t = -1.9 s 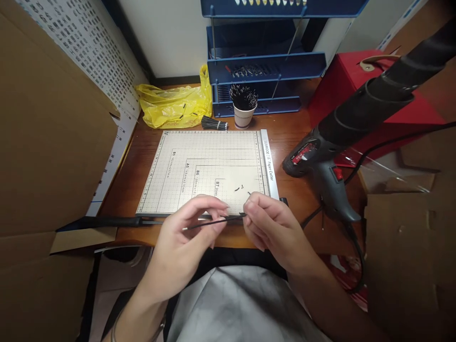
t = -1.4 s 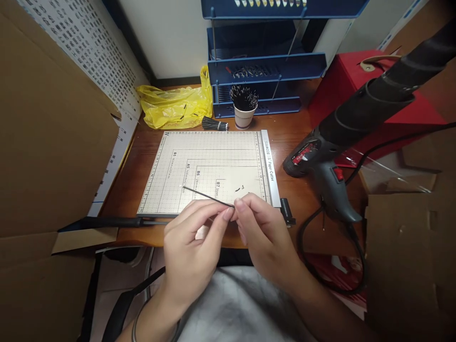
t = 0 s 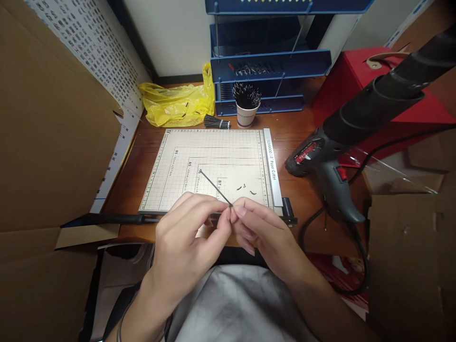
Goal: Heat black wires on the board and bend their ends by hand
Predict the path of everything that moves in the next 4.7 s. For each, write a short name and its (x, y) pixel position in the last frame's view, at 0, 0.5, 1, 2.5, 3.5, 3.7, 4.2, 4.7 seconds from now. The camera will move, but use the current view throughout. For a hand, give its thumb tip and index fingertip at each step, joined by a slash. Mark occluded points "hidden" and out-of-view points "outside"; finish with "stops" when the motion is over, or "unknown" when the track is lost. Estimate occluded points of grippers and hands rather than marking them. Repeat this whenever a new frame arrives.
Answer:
thin black wire: (217, 189) (219, 188) (218, 189) (215, 189) (218, 196) (216, 196) (229, 187) (220, 192)
left hand: (223, 213)/(229, 215) (223, 213)/(230, 217) (226, 211)/(226, 220) (220, 214)/(228, 214) (224, 220)/(228, 229) (224, 219)/(228, 231) (220, 211)/(227, 212) (221, 216)/(229, 217)
right hand: (233, 206)/(233, 224) (230, 210)/(233, 228) (228, 208)/(231, 229) (233, 216)/(238, 233) (232, 222)/(248, 239) (230, 222)/(244, 241) (239, 211)/(243, 232) (232, 214)/(242, 236)

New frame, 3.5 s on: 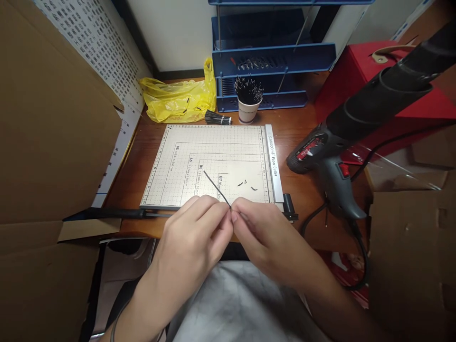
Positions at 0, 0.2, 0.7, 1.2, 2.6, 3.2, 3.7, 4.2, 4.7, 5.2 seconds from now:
thin black wire: (219, 190) (217, 190) (230, 181) (221, 186) (220, 185) (226, 185) (222, 190) (222, 191) (220, 191) (219, 197)
left hand: (225, 214)/(229, 222) (225, 212)/(229, 224) (221, 205)/(228, 206) (222, 210)/(230, 211) (228, 206)/(238, 197) (224, 207)/(238, 196) (230, 206)/(240, 201) (229, 207)/(242, 203) (230, 211)/(242, 204) (233, 213)/(242, 210)
right hand: (233, 216)/(249, 233) (231, 216)/(245, 235) (239, 205)/(244, 225) (233, 207)/(243, 229) (235, 209)/(243, 224) (237, 207)/(257, 226) (233, 209)/(246, 227) (234, 210)/(247, 228) (234, 213)/(238, 233) (236, 215)/(249, 236)

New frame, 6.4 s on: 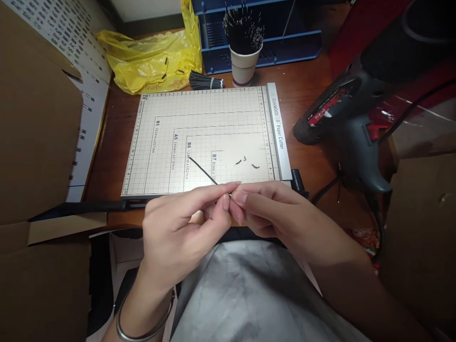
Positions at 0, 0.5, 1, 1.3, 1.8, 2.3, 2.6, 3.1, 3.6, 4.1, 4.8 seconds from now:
thin black wire: (209, 177) (211, 179) (212, 176) (209, 177) (209, 184) (206, 173) (204, 170) (204, 172) (233, 179) (245, 193) (254, 182)
left hand: (230, 198)/(245, 186) (225, 198)/(238, 185) (228, 199)/(244, 182) (226, 202)/(245, 186) (224, 201)/(240, 191) (221, 203)/(227, 182) (225, 194)/(223, 193) (218, 201)/(229, 201) (225, 208)/(236, 212) (239, 214)/(250, 220) (240, 210)/(256, 213)
right hand: (233, 205)/(250, 227) (231, 205)/(247, 228) (235, 200)/(246, 229) (232, 203)/(241, 234) (233, 205)/(248, 235) (232, 202)/(241, 230) (236, 201)/(241, 220) (231, 201)/(244, 225) (226, 163)/(229, 188) (230, 152)/(232, 187) (237, 138)/(255, 185)

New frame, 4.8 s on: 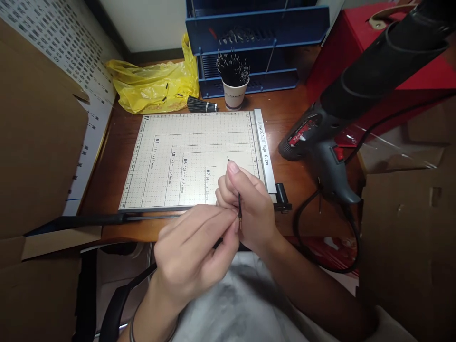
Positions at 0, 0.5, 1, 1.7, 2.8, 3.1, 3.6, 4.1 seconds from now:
thin black wire: (239, 198) (232, 200) (204, 177) (205, 184) (205, 201) (247, 169) (243, 172) (240, 169)
left hand: (228, 221)/(240, 224) (219, 221)/(230, 225) (209, 206)/(216, 205) (209, 205)/(214, 209) (176, 174)/(179, 174) (214, 177)/(216, 180) (229, 184)/(228, 179) (223, 179)/(225, 184)
right hand: (225, 162)/(240, 200) (228, 166)/(234, 205) (216, 204)/(219, 224) (216, 204)/(219, 227) (223, 220)/(229, 240) (255, 185)/(257, 198) (247, 184)/(245, 183) (242, 173)/(240, 178)

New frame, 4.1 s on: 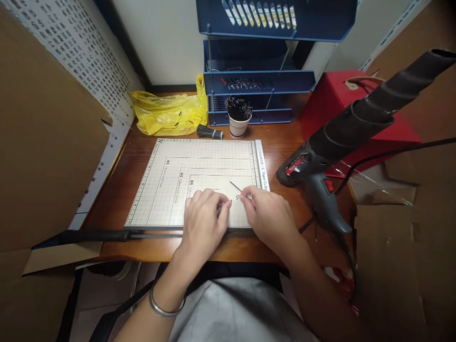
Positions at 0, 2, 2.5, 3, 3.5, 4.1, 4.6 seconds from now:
thin black wire: (242, 193) (243, 194) (243, 194) (243, 194) (226, 200) (212, 210) (206, 221)
left hand: (227, 202)/(228, 206) (179, 113)/(175, 112) unknown
right hand: (244, 197)/(242, 201) (176, 110)/(181, 105) (192, 121)/(192, 128) (248, 203)/(248, 196) (237, 202)/(234, 208) (213, 197)/(212, 202) (209, 194)/(201, 208)

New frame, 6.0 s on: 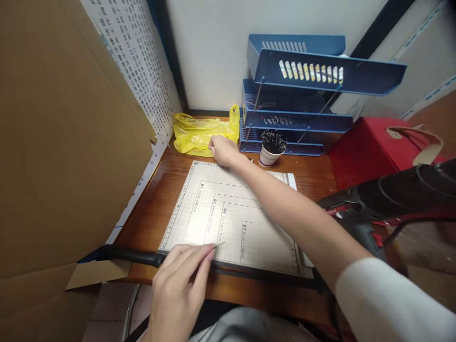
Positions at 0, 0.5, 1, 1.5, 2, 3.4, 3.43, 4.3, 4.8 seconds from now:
thin black wire: (212, 249) (257, 250) (270, 267) (275, 270) (283, 239) (287, 240) (287, 240) (306, 256) (304, 257)
short black heat-shrink sleeve: hidden (284, 239) (291, 264) (286, 268) (296, 241) (298, 241) (298, 241) (308, 243) (307, 247)
left hand: (211, 257)/(218, 250) (264, 248)/(273, 247) (267, 267)/(285, 265) (269, 271)/(285, 268) (290, 240)/(292, 240) (291, 241)/(291, 242) (291, 241)/(291, 243) (311, 249)/(301, 255) (308, 254)/(304, 252)
right hand: (207, 145)/(210, 148) (290, 243)/(283, 245) (299, 266)/(286, 269) (288, 269)/(286, 275) (331, 245)/(324, 246) (324, 247)/(319, 244) (325, 247)/(319, 244) (304, 264)/(299, 257) (298, 263)/(296, 265)

